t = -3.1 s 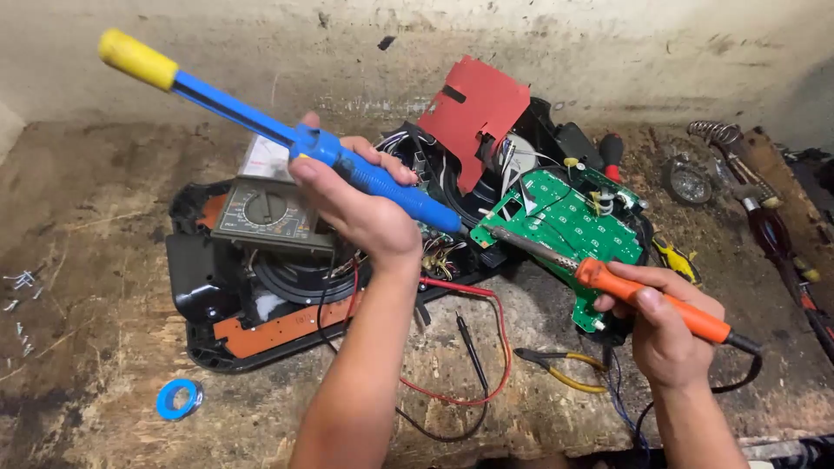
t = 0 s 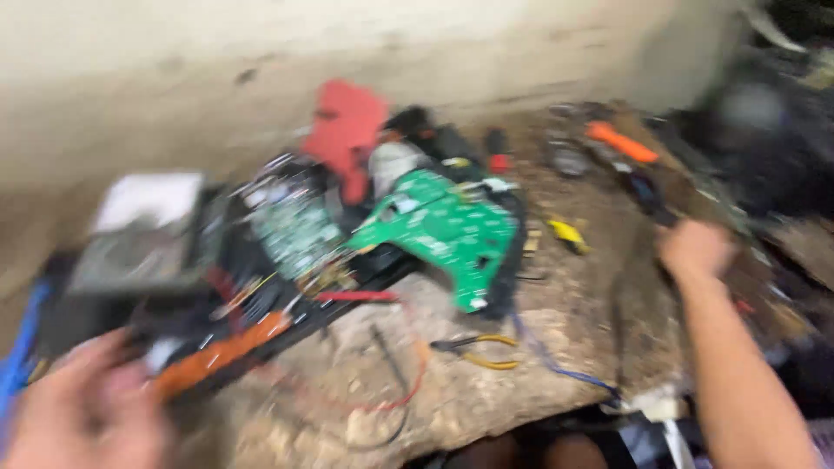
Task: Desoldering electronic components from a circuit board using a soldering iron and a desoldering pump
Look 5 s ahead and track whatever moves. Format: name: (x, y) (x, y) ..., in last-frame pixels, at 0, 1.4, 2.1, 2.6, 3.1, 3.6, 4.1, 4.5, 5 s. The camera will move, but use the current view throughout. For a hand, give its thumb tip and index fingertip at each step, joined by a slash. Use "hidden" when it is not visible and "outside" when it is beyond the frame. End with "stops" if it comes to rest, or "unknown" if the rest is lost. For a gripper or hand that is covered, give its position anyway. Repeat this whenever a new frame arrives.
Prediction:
dark-handled long-nose pliers: hidden (642, 212) (419, 223) (420, 221) (423, 223) (428, 201) (425, 189) (426, 191) (420, 201)
large green circuit board: (440, 231) (434, 228) (427, 233) stops
left hand: (185, 402)/(174, 346) (351, 254)/(334, 240) (345, 251)/(328, 239) (343, 251)/(326, 239) (343, 251)/(327, 239) (346, 251)/(329, 236) (350, 251)/(329, 244) (304, 244)/(311, 241) (345, 249)/(324, 245)
right hand: (653, 229)/(680, 241) (658, 198)/(635, 199) (446, 234)/(449, 225) (442, 239)/(449, 226) (451, 240)/(449, 224) (457, 209)/(452, 192) (449, 189)/(446, 176) (447, 195)/(446, 182) (441, 203)/(439, 193)

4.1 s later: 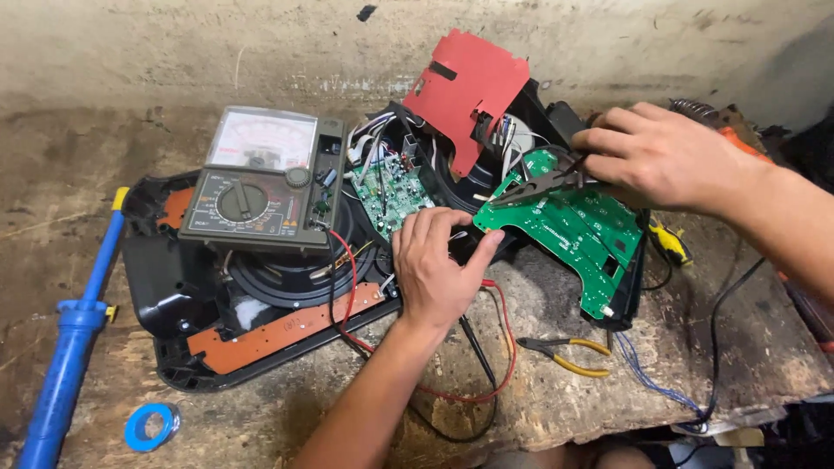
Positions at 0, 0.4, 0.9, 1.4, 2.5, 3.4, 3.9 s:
dark-handled long-nose pliers: (564, 177) (572, 180) (558, 189) (555, 185) (549, 174) (612, 197) (602, 242)
left hand: (499, 236)/(469, 224) (454, 221)/(453, 218) (497, 234)/(466, 224) (499, 235)/(472, 222) (502, 235)/(473, 221) (493, 239)/(473, 223) (491, 240)/(471, 225)
right hand: (597, 181)/(594, 166) (598, 188)/(601, 174) (584, 196)/(585, 184) (581, 188)/(575, 174) (591, 168)/(580, 162) (631, 223)/(634, 203) (601, 232)/(627, 278)

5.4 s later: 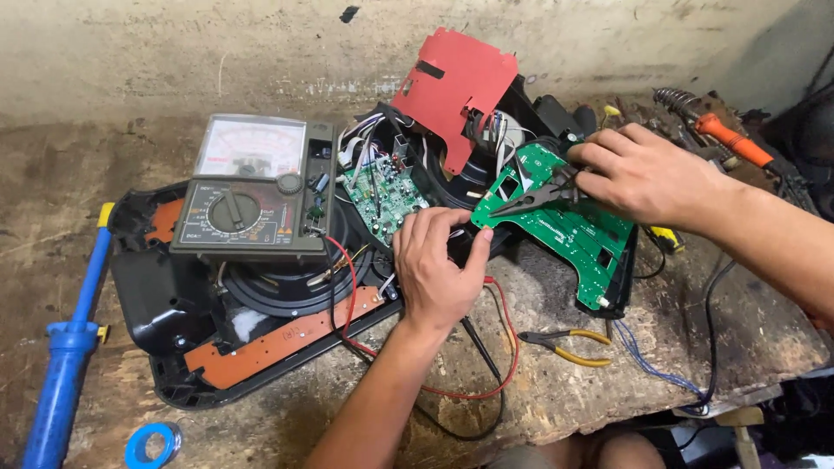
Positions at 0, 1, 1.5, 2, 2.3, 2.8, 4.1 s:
dark-handled long-nose pliers: (562, 190) (535, 168) (522, 152) (597, 141) (609, 230) (575, 205) (566, 184)
right hand: (589, 193)/(589, 179) (569, 138)/(562, 143) (548, 130)/(536, 124) (612, 165)/(618, 150) (615, 248)/(627, 281) (570, 201)/(614, 221) (555, 176)/(596, 188)

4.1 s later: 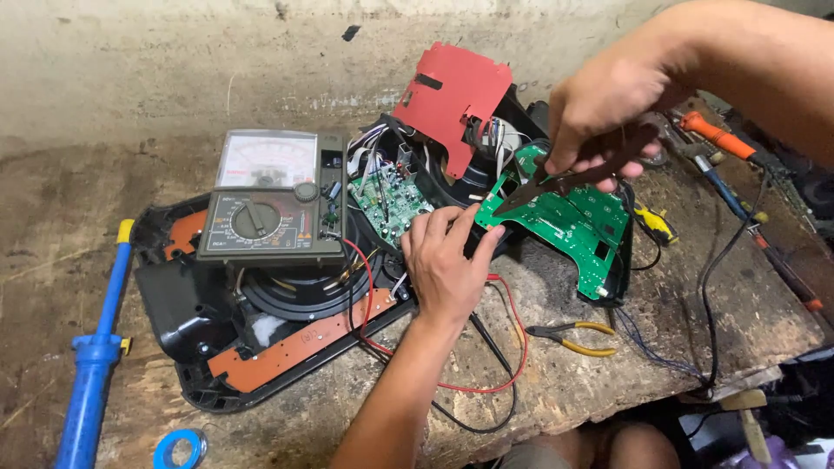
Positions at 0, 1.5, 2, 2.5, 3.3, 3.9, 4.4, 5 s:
dark-handled long-nose pliers: (564, 179) (699, 255) (654, 265) stops
large green circuit board: (563, 215) (589, 210) (571, 209) (576, 208) (578, 202) (569, 201) (566, 193) (558, 190)
left hand: (502, 229)/(478, 207) (515, 232)/(499, 208) (497, 230)/(485, 213) (493, 228)/(481, 223) (495, 221)/(484, 212) (485, 217)/(486, 209) (500, 222)/(486, 209) (496, 211)/(474, 198)
right hand: (554, 172)/(592, 181) (699, 259)/(704, 277) (677, 271)/(686, 258) (510, 229)/(506, 205) (515, 211)/(512, 195) (511, 211)/(511, 199) (589, 223)/(582, 205) (615, 327)/(612, 318)

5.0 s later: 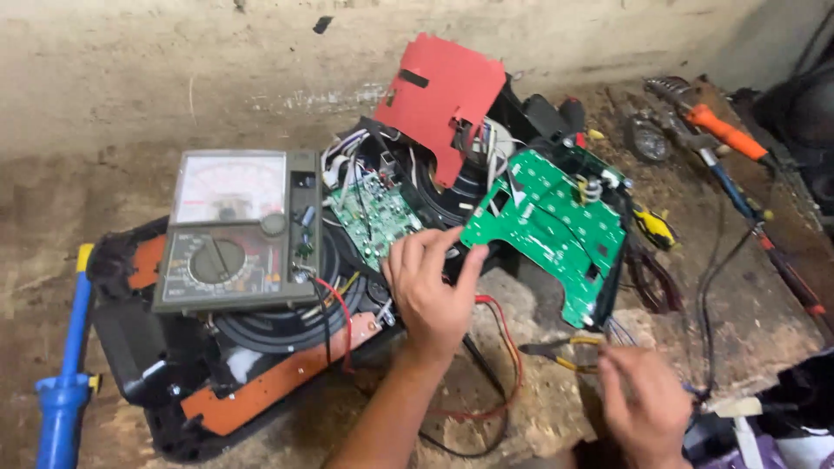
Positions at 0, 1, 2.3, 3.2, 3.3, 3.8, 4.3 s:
yellow-handled side cutters: (564, 352) (541, 226) (483, 173) (504, 172) (502, 176) (495, 183) (502, 172)
large green circuit board: (551, 224) (529, 204) (537, 217) stops
left hand: (483, 245)/(459, 230) (469, 226)/(447, 216) (469, 225)/(450, 213) (473, 230)/(450, 213) stops
right hand: (610, 357)/(606, 348) (558, 231)/(565, 206) (500, 171)/(482, 167) (518, 186)/(502, 159) (516, 187)/(502, 166) (515, 180)/(505, 176) (527, 163)/(519, 163)

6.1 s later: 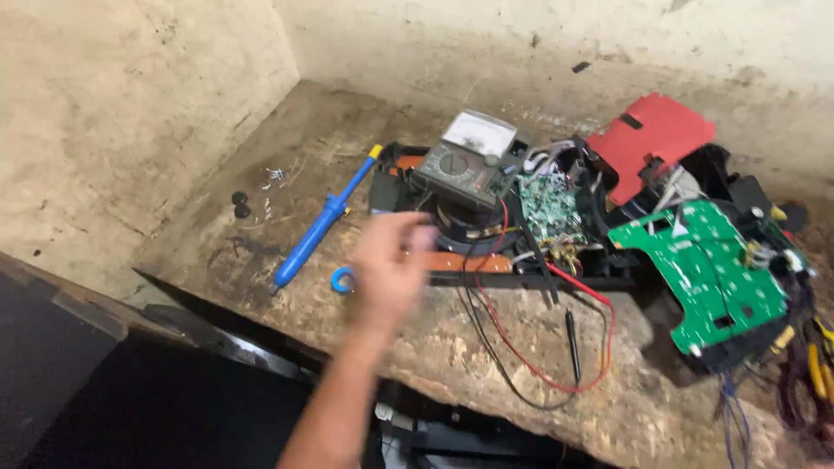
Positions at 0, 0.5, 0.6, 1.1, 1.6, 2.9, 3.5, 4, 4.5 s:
orange-handled soldering iron: hidden outside outside outside outside (738, 320) (714, 317) stops
blue spool of solder wire: (343, 280) (338, 291) (336, 291) (339, 286) (460, 290) (584, 217) (587, 222) (593, 229) (595, 230)
left hand: (435, 238)/(428, 226) (354, 292)/(336, 274) (353, 289)/(330, 273) (354, 288)/(332, 272) (476, 305)/(458, 272) (593, 214)/(585, 224) (595, 221)/(586, 230) (603, 229)/(592, 236) (605, 230)/(596, 239)

